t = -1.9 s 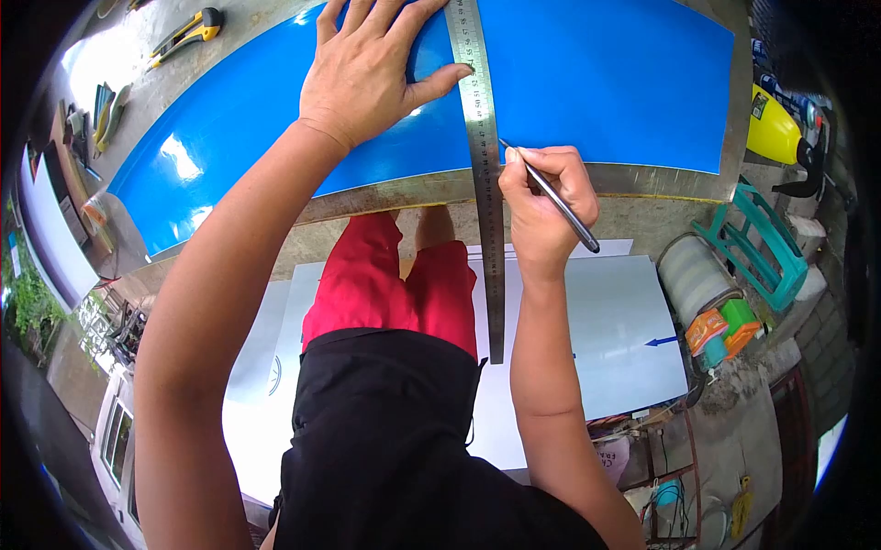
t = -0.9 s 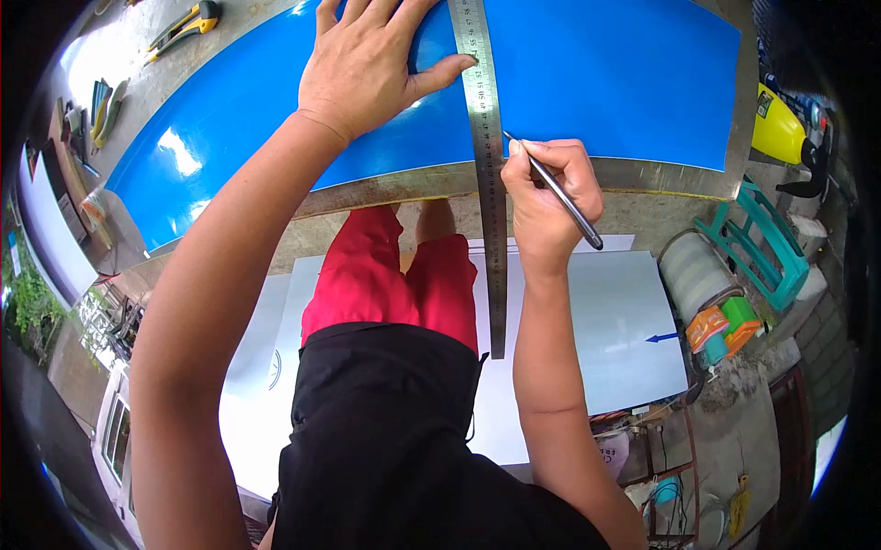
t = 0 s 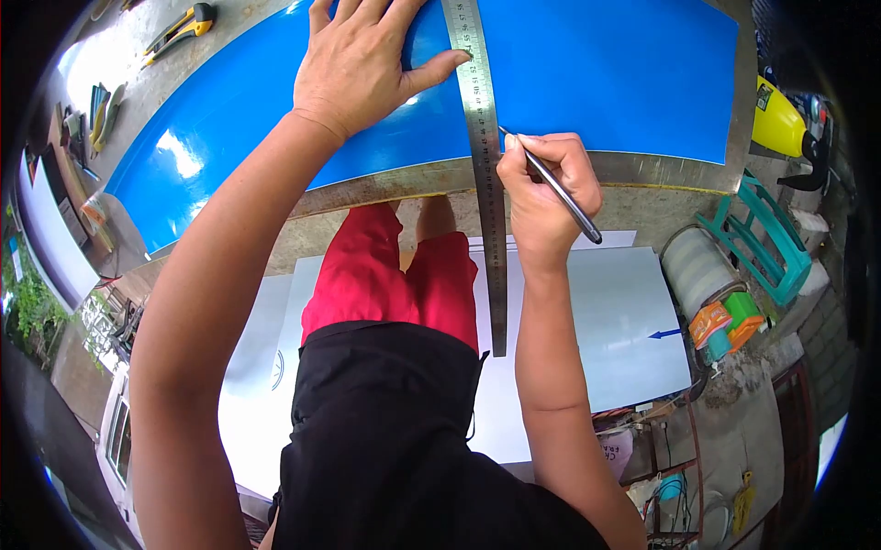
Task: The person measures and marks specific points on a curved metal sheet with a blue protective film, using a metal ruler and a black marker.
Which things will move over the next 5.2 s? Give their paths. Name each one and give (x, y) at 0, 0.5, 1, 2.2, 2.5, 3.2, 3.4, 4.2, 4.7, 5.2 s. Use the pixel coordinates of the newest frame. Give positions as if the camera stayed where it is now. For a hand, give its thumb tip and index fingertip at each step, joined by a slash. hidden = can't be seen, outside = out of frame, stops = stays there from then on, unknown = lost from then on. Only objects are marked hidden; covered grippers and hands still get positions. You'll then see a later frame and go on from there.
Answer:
black marker pen: (556, 187) (556, 187) (565, 202) (556, 201) (556, 201) (557, 199) (557, 199) (555, 199) (606, 248) (559, 260)
right hand: (504, 142)/(523, 148) (505, 142)/(523, 147) (515, 158)/(530, 163) (504, 154)/(524, 161) (509, 155)/(523, 156) (507, 155)/(525, 159) (506, 154)/(524, 160) (508, 153)/(520, 158) (578, 205)/(582, 197) (546, 216)/(538, 206)

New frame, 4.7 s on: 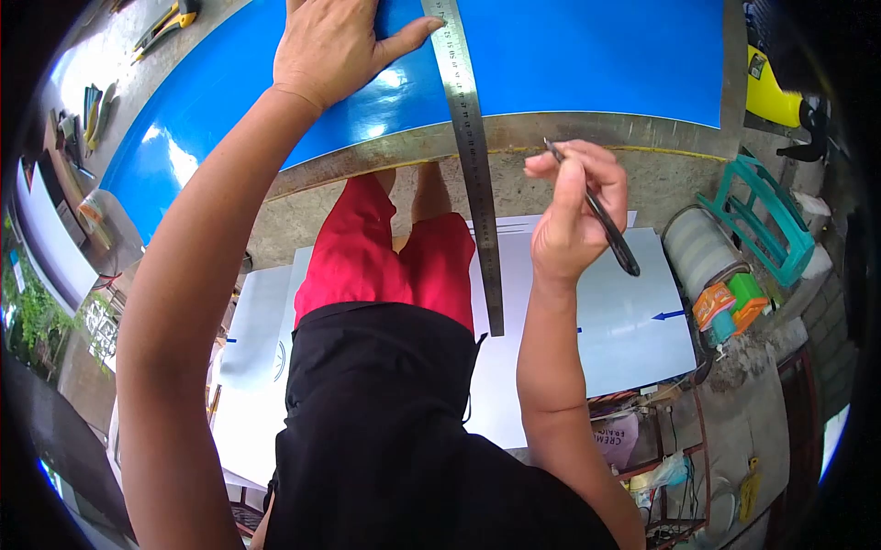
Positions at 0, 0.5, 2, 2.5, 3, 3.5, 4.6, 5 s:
long metal ruler: (458, 80) (459, 80) (584, 56) (182, 136) (190, 167) (287, 191) (239, 171) (209, 176)
black marker pen: (596, 208) (549, 226) (540, 437) (349, 441) (298, 465) (297, 462) (287, 436) (278, 403)
metal sheet with blue film: (416, 62) (416, 62) (305, 83) (285, 102) (254, 111) (254, 111) (247, 124) (183, 150)
yellow and black utility knife: (165, 27) (165, 27) (165, 27) (165, 27) (165, 27) outside outside outside
left hand: (429, 23)/outside (429, 24)/outside (235, 234)/(194, 204) (184, 205)/(153, 170) (139, 91)/(116, 64) outside (135, 185)/(132, 172) (110, 189)/(100, 172)
right hand: (563, 163)/(567, 155) (533, 181)/(525, 172) (503, 401)/(500, 380) (305, 404)/(323, 385) (271, 434)/(287, 418) (277, 429)/(292, 415) (271, 403)/(280, 398) (260, 371)/(267, 367)

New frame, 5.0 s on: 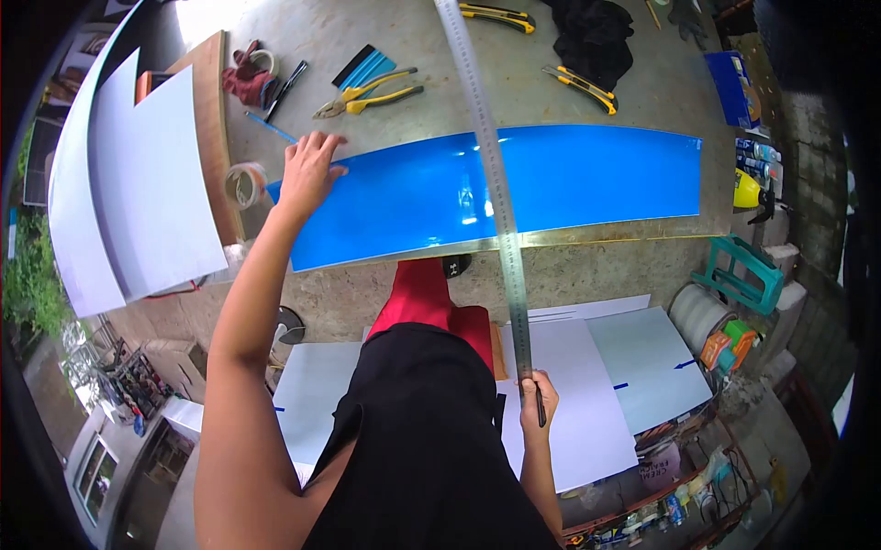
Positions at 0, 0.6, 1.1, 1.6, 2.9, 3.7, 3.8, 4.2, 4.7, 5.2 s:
long metal ruler: (504, 213) (463, 209) (449, 196) (440, 189) (430, 178) stops
black marker pen: (540, 403) (496, 375) (480, 355) (463, 342) (464, 295) (466, 288) (468, 287) (473, 284) stops
metal sheet with blue film: (496, 183) (444, 187) stops
yellow-handled pliers: (363, 96) (368, 93) (321, 91) stops
left hand: (342, 170)/(342, 143) (370, 112)/(378, 82) (370, 145)/(375, 110) (367, 183)/(377, 147) (421, 173)/(419, 124) stops
right hand: (523, 378)/(521, 377) (484, 351)/(481, 353) (465, 330)/(463, 329) (448, 318)/(447, 320) (446, 269)/(446, 271) (445, 261)/(446, 265) (445, 261)/(446, 265) (451, 258)/(451, 264) (452, 260)/(452, 264) (451, 254)/(460, 261)

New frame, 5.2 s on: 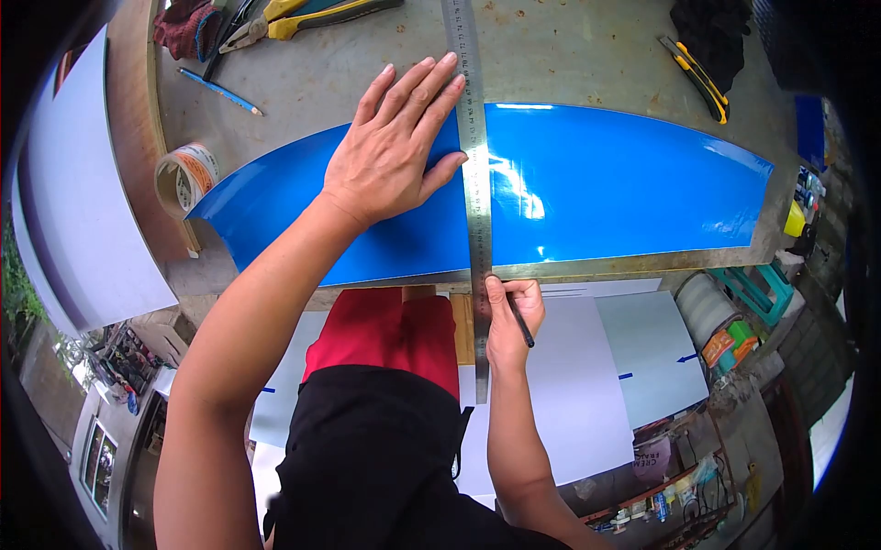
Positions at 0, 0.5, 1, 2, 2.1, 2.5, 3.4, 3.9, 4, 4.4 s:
black marker pen: (520, 320) (519, 322) (520, 322) (521, 323) (521, 323) (521, 323) (520, 323) (521, 322) (522, 322) (546, 353)

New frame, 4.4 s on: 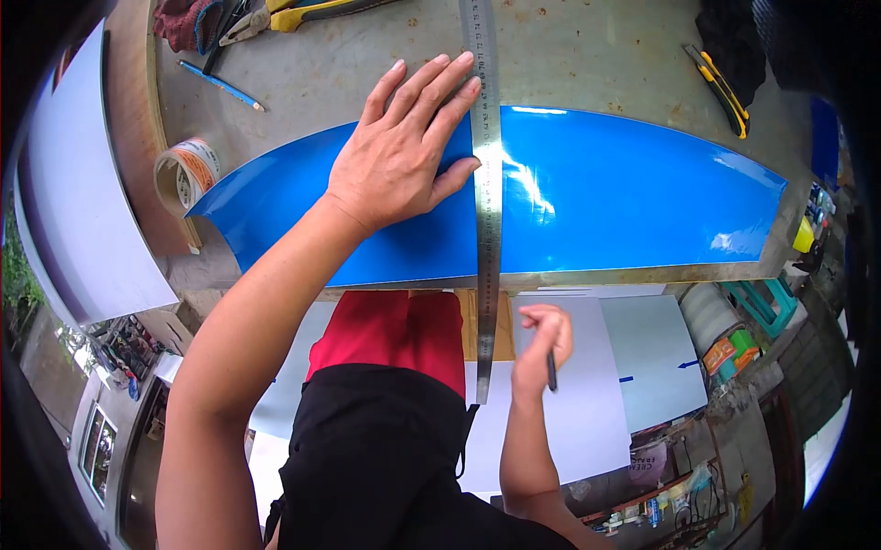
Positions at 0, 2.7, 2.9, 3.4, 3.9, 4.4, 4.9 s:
long metal ruler: (489, 166) (487, 146) stops
black marker pen: (551, 363) (555, 191) (555, 190) (555, 192) (553, 191) (554, 193) (582, 197)
right hand: (545, 311)/(531, 312) (505, 154)/(525, 150) (505, 153)/(525, 150) (505, 151)/(524, 149) (504, 151)/(523, 149) (504, 151)/(523, 149) (537, 154)/(554, 150)

